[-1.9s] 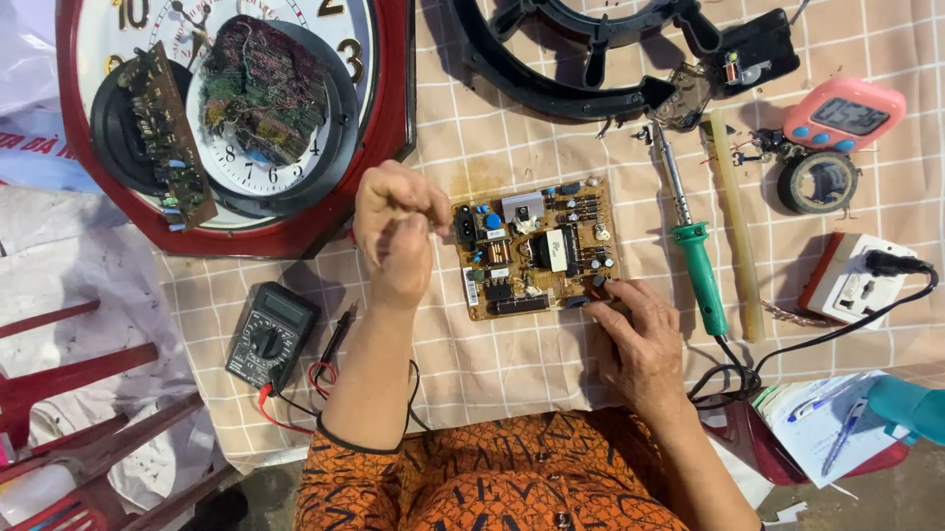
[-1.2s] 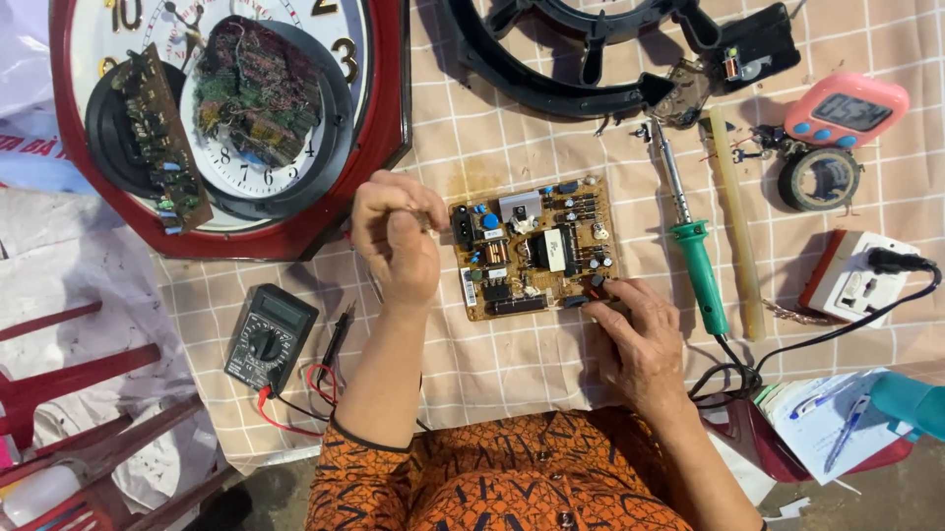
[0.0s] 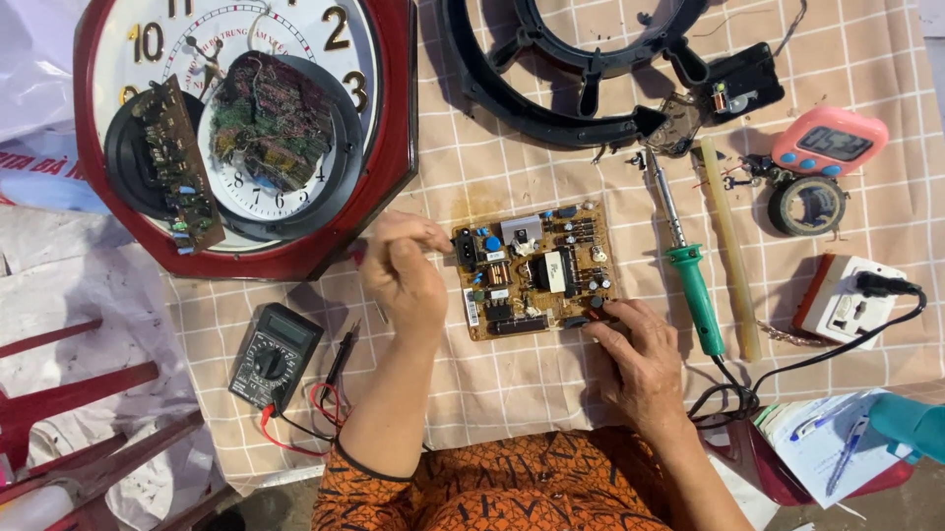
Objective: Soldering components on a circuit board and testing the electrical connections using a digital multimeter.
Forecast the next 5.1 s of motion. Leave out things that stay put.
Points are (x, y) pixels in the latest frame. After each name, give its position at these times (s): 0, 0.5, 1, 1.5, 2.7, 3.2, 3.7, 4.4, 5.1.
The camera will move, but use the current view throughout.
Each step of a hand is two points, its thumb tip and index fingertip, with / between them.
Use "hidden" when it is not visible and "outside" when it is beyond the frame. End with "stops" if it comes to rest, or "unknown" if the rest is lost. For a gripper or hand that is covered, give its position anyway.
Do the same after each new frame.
yellow clear-handled screwdriver: (437, 249) (437, 250) (437, 250) (437, 243) (413, 232) (437, 298) (533, 302) (449, 295) (391, 290)
left hand: (400, 238)/(432, 244) (423, 246)/(418, 253) (424, 241)/(451, 258) (419, 221)/(440, 243) (345, 242)/(368, 212) (398, 317)/(414, 292) (535, 342)/(531, 319) (479, 378)/(472, 355) (452, 343)/(450, 317)
right hand: (599, 340)/(591, 332) (603, 349)/(597, 329) (591, 353)/(597, 330) (602, 354)/(599, 331) (601, 347)/(590, 334) (610, 344)/(592, 332) (602, 355)/(585, 338) (491, 356)/(475, 328) (673, 323)/(689, 268)

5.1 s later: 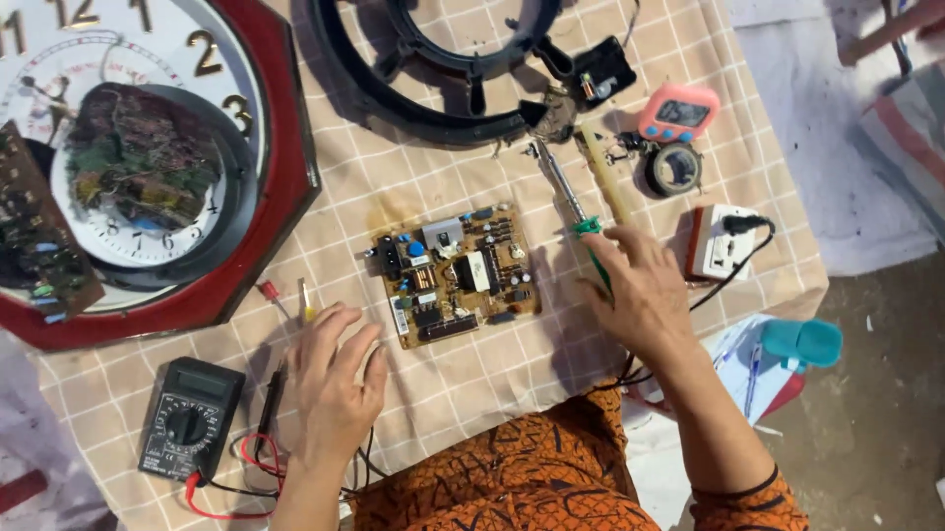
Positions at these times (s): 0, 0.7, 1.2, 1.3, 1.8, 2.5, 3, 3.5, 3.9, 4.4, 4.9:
green soldering iron: (589, 232) (537, 338) (644, 290) (641, 255) (637, 243) (617, 233) (622, 231) (620, 230) (612, 227) stops
left hand: (382, 350)/(374, 323) (461, 316)/(482, 325) (445, 322)/(387, 253) (423, 303)/(368, 236) (388, 270)/(369, 243) (388, 270)/(369, 240) (388, 270)/(370, 242) (387, 269)/(370, 239) (389, 272)/(371, 240) (382, 276)/(370, 243) (391, 274)/(372, 243)
right hand: (583, 287)/(586, 235) (631, 428)/(626, 440) (663, 281)/(647, 280) (648, 241)/(641, 243) (654, 229)/(644, 231) (629, 215)/(623, 222) (634, 214)/(626, 219) (632, 218)/(624, 219) (615, 225)/(622, 209) (611, 221)/(614, 212) (619, 225)/(621, 220)

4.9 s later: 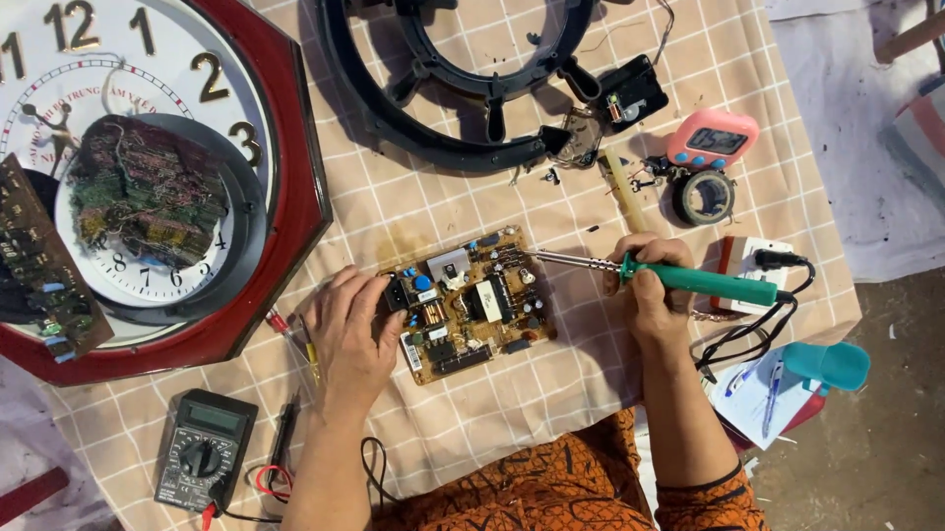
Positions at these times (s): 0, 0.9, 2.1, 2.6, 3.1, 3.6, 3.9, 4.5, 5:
green soldering iron: (639, 270) (640, 263) (634, 258) (643, 256) (640, 259) (643, 257) (637, 256) (637, 256) (652, 255)
right hand: (647, 269)/(648, 260) (649, 263)/(649, 255) (639, 259)/(646, 244) (640, 255)/(649, 247) (646, 263)/(652, 248) (649, 261)/(654, 245) (642, 260)/(647, 244) (643, 259)/(646, 242) (661, 257)/(662, 243)

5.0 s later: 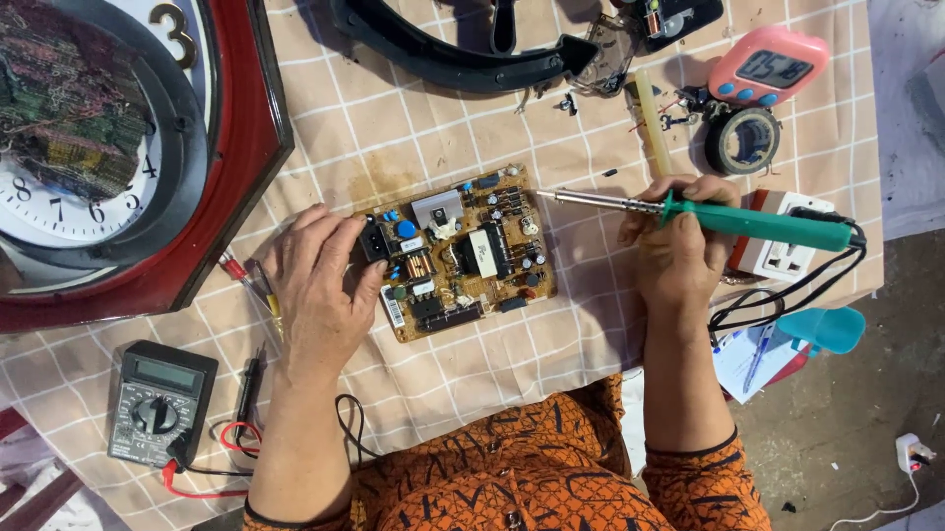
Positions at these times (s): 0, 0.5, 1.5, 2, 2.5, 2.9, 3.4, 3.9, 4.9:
green soldering iron: (682, 211) (671, 214) (662, 235) (667, 232) (692, 225) (677, 224) stops
right hand: (695, 214)/(695, 196) (680, 217)/(681, 200) (665, 237)/(675, 219) (662, 239)/(671, 223) (708, 232)/(706, 214) (689, 228)/(690, 210) (682, 229)/(685, 211) stops

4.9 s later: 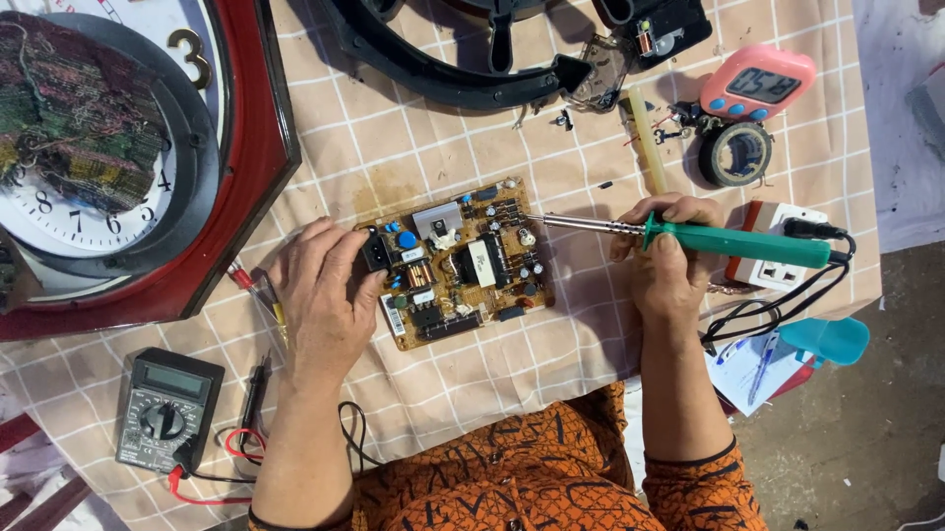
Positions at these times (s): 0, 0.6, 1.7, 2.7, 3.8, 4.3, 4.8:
green soldering iron: (664, 233) (650, 240) (623, 251) (622, 254) (663, 254) (654, 264) (639, 281)
right hand: (674, 235)/(677, 219) (659, 248)/(662, 230) (617, 259)/(624, 247) (615, 263)/(624, 250) (664, 261)/(665, 249) (654, 270)/(660, 260) (639, 293)/(637, 284)

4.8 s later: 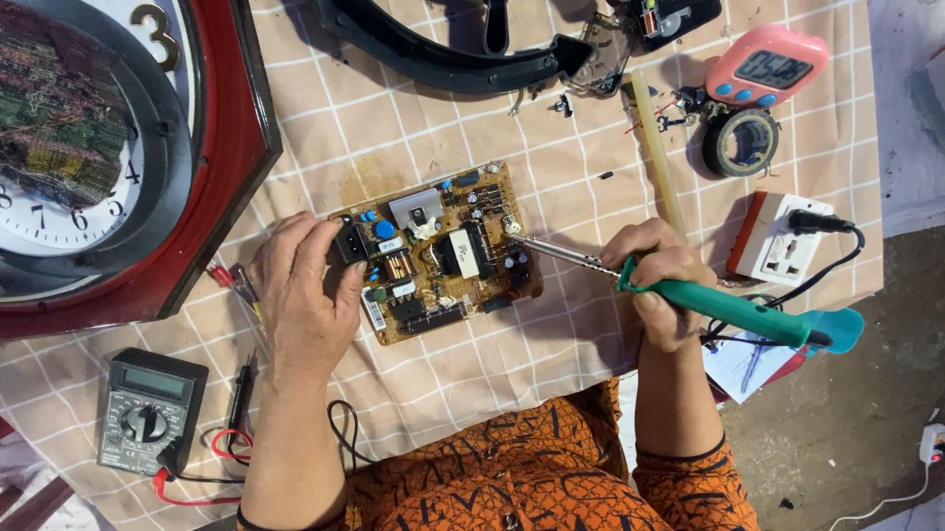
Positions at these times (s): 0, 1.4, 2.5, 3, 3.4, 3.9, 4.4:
green soldering iron: (641, 279) (655, 269) (657, 276) (652, 277) (654, 273) (657, 269) (685, 268)
right hand: (641, 291)/(638, 281) (664, 278)/(654, 269) (664, 281)/(646, 263) (661, 278)/(643, 261) (663, 271)/(647, 255) (666, 267)/(650, 254) (698, 264)/(677, 256)

